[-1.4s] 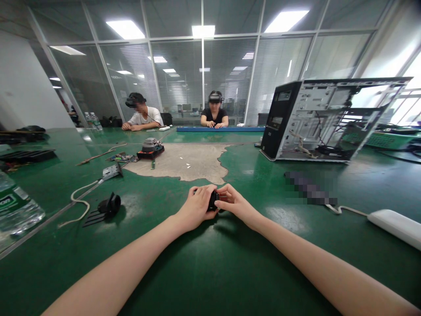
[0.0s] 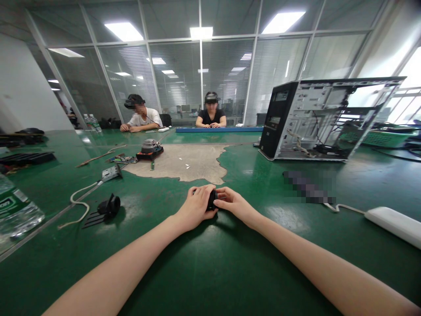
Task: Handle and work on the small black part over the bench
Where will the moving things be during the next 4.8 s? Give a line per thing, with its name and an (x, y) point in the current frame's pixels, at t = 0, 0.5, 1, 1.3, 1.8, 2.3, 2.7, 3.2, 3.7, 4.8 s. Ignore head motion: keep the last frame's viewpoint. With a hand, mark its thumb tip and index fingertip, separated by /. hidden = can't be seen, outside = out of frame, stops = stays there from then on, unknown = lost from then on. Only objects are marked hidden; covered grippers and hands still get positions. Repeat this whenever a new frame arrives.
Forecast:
right hand: (215, 203)/(215, 193) (220, 195)/(221, 188) (212, 199)/(213, 195) (214, 201)/(216, 195) (214, 203)/(214, 195) (214, 202)/(213, 195) (214, 198)/(213, 192) (215, 199)/(216, 194) (215, 199)/(216, 195) (215, 204)/(218, 195)

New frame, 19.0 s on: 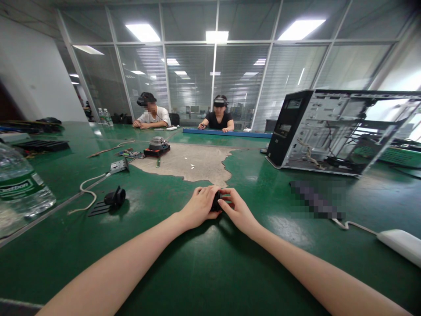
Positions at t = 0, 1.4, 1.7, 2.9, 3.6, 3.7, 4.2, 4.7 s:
right hand: (220, 201)/(219, 194) (231, 191)/(233, 190) (217, 203)/(217, 195) (220, 200)/(219, 197) stops

